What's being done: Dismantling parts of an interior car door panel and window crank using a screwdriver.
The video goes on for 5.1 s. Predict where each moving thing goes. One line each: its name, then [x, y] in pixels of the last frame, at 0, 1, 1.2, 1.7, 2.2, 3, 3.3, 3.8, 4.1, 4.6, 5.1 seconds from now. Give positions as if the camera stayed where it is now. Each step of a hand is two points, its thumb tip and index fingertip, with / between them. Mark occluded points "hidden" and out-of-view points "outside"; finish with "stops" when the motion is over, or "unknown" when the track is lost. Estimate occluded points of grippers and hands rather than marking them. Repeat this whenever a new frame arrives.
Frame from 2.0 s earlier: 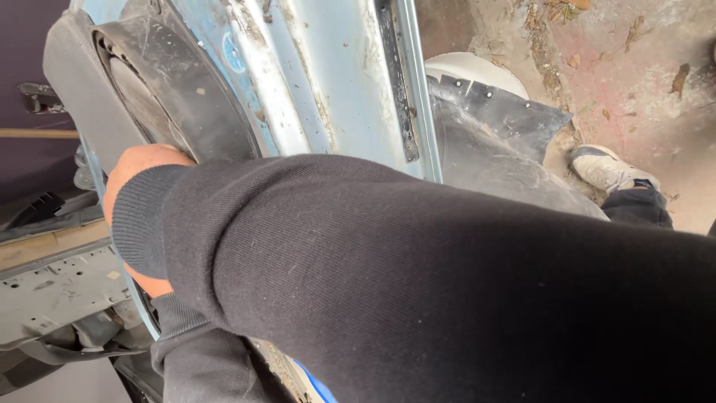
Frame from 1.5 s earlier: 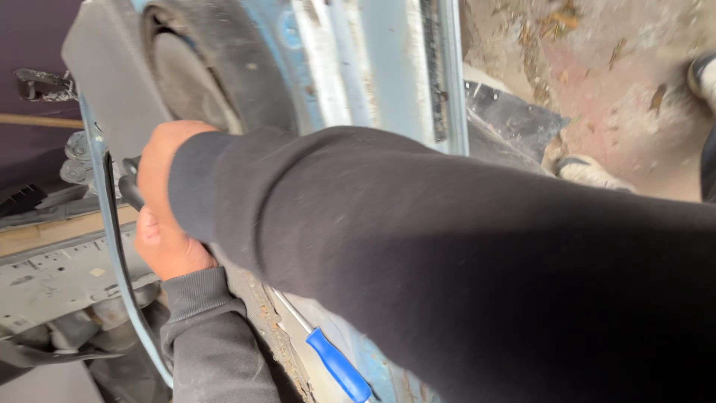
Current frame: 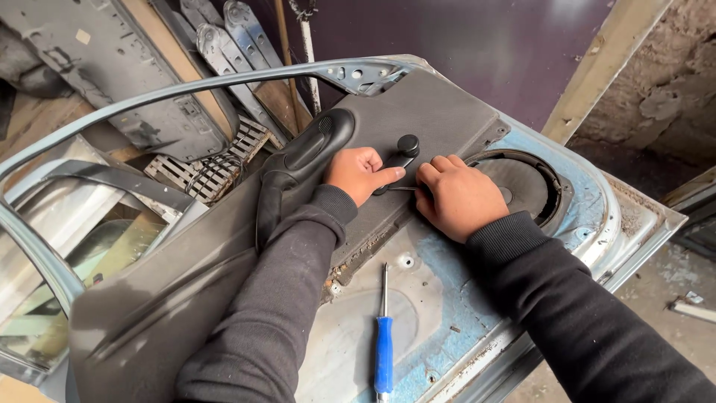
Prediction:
large blue-handled screwdriver: [384, 334] [384, 334] [384, 334] [384, 334] [384, 334] [384, 324] [430, 242] [427, 223] [430, 223] [426, 225] [421, 221]
small blue-handled screwdriver: [415, 189] [419, 189] [420, 189] [405, 197] [418, 192] [398, 278] stops
right hand: [420, 195]/[430, 185] [417, 197]/[432, 187] [417, 196]/[430, 187] [408, 203]/[423, 193] [412, 203]/[429, 189] [379, 353]/[391, 311] [432, 262]/[438, 244] [425, 237]/[432, 220] [428, 236]/[449, 231] [422, 236]/[447, 234] [418, 230]/[439, 228]

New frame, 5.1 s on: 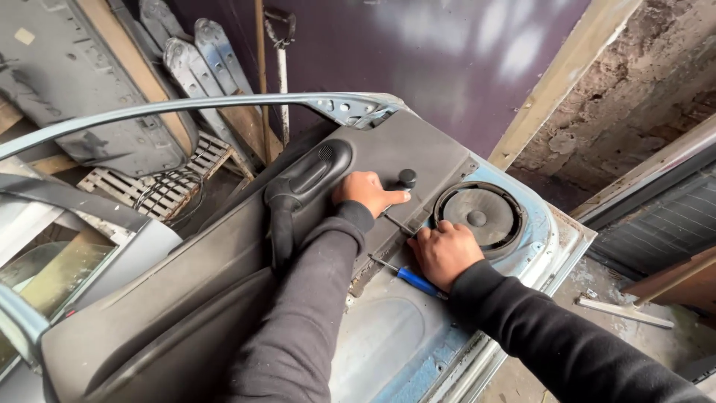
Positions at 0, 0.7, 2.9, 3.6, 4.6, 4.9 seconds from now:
black window crank handle: [398, 188] [390, 192] [379, 175] [389, 181] [384, 186] [384, 186]
large blue-handled screwdriver: [414, 235] [397, 258] [487, 399] [427, 220] [410, 224] [409, 226]
left hand: [403, 201]/[379, 202] [410, 193]/[390, 172] [400, 166]/[389, 171] [397, 191]/[398, 163] [367, 229]/[372, 182] [365, 229]/[370, 184]
right hand: [411, 243]/[428, 240] [398, 261]/[416, 255] outside/[490, 384] [434, 227]/[436, 222] [417, 231]/[422, 228] [415, 236]/[421, 231]

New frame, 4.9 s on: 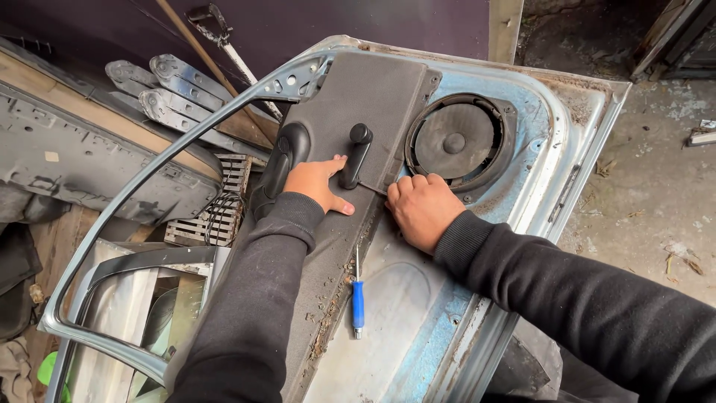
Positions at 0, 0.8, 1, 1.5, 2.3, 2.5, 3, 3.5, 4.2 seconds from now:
large blue-handled screwdriver: [386, 196] [384, 196] [380, 203] [385, 198] [386, 194] [384, 194] [377, 213] [384, 198] [387, 194]
left hand: [353, 211]/[343, 160] [353, 229]/[343, 158] [356, 231]/[357, 143] [357, 230]/[361, 150] stops
right hand: [396, 203]/[402, 194] [395, 208]/[400, 195] [392, 211]/[397, 200] [397, 209]/[402, 198] [399, 209]/[403, 194] [399, 208]/[401, 195] [390, 217]/[392, 208] [398, 210]/[402, 201] [399, 207]/[404, 196]

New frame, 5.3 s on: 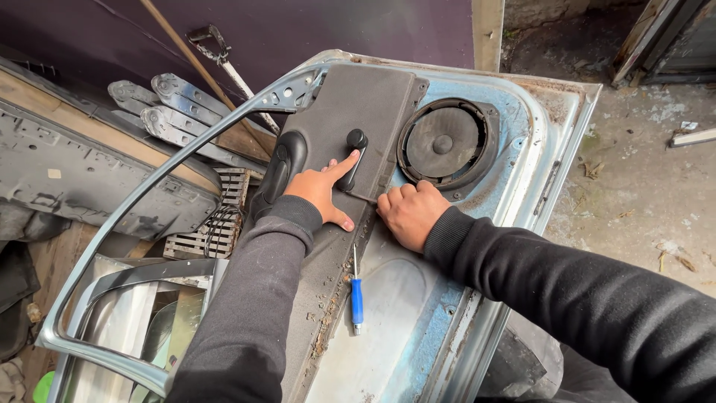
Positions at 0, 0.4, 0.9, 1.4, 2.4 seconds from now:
large blue-handled screwdriver: [376, 204] [370, 210] [342, 283] [301, 173] [348, 166]
left hand: [355, 232]/[357, 153] [354, 229]/[340, 152] [361, 214]/[327, 158] [357, 221]/[322, 167] [365, 212]/[342, 168]
right hand: [383, 207]/[394, 201] [379, 252]/[382, 237] [353, 283]/[326, 287] [309, 188]/[298, 175] [338, 159]/[342, 151]

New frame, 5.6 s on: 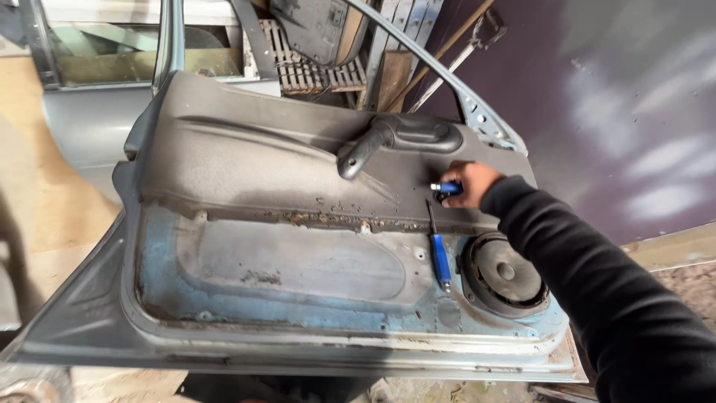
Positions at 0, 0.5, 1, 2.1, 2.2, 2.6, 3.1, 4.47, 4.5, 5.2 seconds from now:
black window crank handle: [446, 196] [432, 190] [533, 245] outside outside outside outside outside outside outside
large blue-handled screwdriver: [449, 187] [437, 176] [550, 203] outside outside outside outside outside outside outside
right hand: [444, 207]/[444, 187] [437, 195]/[436, 188] [538, 220]/[539, 212] outside outside outside outside outside outside outside

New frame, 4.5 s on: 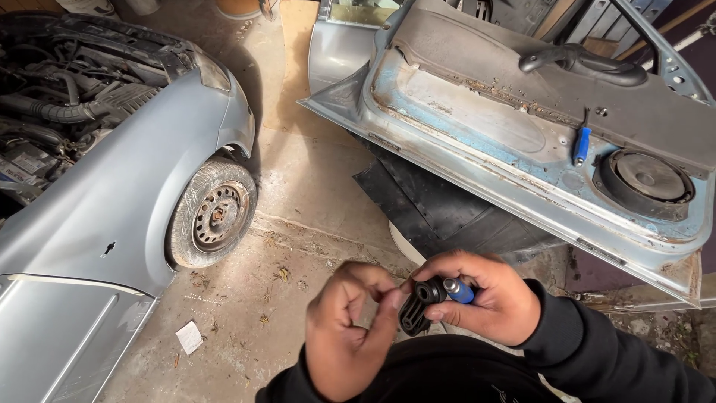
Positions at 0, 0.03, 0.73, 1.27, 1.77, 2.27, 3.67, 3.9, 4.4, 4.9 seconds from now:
black window crank handle: [420, 307] [421, 307] [439, 342] [435, 336] [416, 320] [391, 306] hidden hidden [218, 164] [222, 60]
large blue-handled screwdriver: [459, 291] [460, 289] [447, 288] [440, 282] [431, 284] [414, 295] [564, 137] [569, 103] [440, 71] outside
small blue-handled screwdriver: [583, 139] [583, 139] [583, 139] [583, 139] [583, 139] [583, 139] [568, 155] [570, 121] [430, 85] outside
left hand: [391, 298]/[357, 317] [383, 295]/[349, 315] [427, 336]/[389, 340] [425, 321]/[378, 326] [401, 318]/[349, 322] [386, 325]/[335, 329] unknown
right hand: [431, 318]/[423, 281] [433, 317]/[425, 279] [443, 309]/[415, 287] [435, 308]/[416, 294] [412, 319]/[403, 291] [398, 327]/[381, 295] [561, 146]/[581, 137] [560, 113]/[561, 111] [436, 82]/[432, 77] outside

